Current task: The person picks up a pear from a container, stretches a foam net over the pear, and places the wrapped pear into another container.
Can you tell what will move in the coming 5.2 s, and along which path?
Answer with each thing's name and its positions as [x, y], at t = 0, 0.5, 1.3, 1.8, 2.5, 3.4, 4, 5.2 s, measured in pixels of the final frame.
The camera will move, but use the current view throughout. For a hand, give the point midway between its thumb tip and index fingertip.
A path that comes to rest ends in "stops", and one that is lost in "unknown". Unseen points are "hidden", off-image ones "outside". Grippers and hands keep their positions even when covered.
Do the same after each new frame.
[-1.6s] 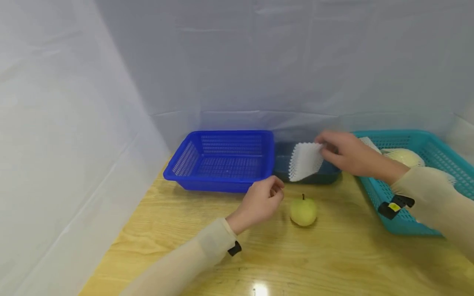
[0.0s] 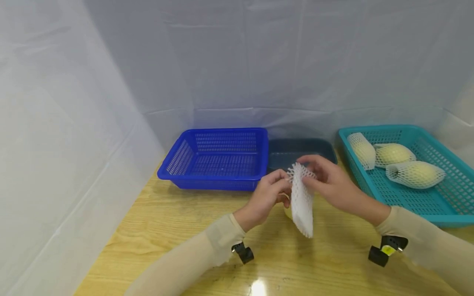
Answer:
yellow-green pear: [298, 209] [298, 209] [298, 209] [298, 209] [298, 209] [298, 209] [298, 207] [292, 196]
left hand: [283, 183] [285, 187] [281, 191] [281, 193] [275, 196] [272, 197] [286, 202] [286, 196]
right hand: [292, 169] [297, 164] [298, 178] [299, 187] [300, 194] [298, 195] [291, 204] [289, 196]

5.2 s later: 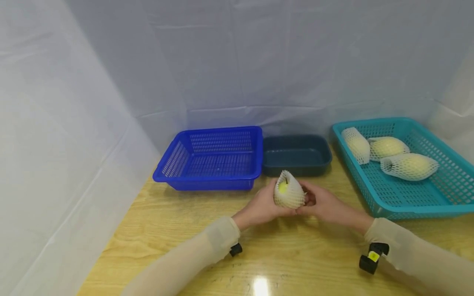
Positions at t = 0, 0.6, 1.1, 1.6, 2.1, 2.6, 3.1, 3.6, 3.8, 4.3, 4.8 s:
yellow-green pear: [288, 193] [285, 190] [286, 190] [291, 186] [288, 185] [287, 187] [290, 190] [293, 184] [291, 185] [288, 186] [290, 190]
white foam net sleeve: [290, 192] [285, 188] [286, 189] [289, 184] [286, 182] [286, 186] [289, 190] [292, 184] [291, 184] [287, 186] [289, 191]
left hand: [283, 194] [279, 189] [279, 188] [278, 184] [279, 181] [273, 181] [278, 184] [277, 182] [279, 181] [272, 179] [271, 182]
right hand: [285, 193] [282, 192] [283, 186] [285, 183] [284, 183] [288, 178] [285, 183] [289, 178] [287, 180] [290, 178] [286, 183]

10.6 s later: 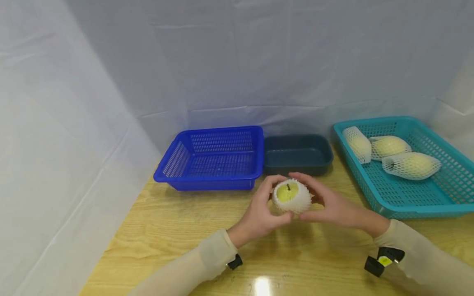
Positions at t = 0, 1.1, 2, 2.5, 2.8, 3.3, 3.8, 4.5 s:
yellow-green pear: [291, 197] [287, 189] [290, 191] [290, 192] [292, 195] [303, 198] [323, 186] [358, 157]
white foam net sleeve: [294, 199] [286, 188] [288, 190] [290, 190] [294, 196] [305, 199] [322, 185] [356, 155]
left hand: [284, 195] [278, 184] [280, 184] [284, 189] [288, 193] [293, 193] [307, 202] [341, 198]
right hand: [287, 191] [284, 187] [284, 187] [286, 189] [286, 190] [293, 197] [310, 182] [344, 152]

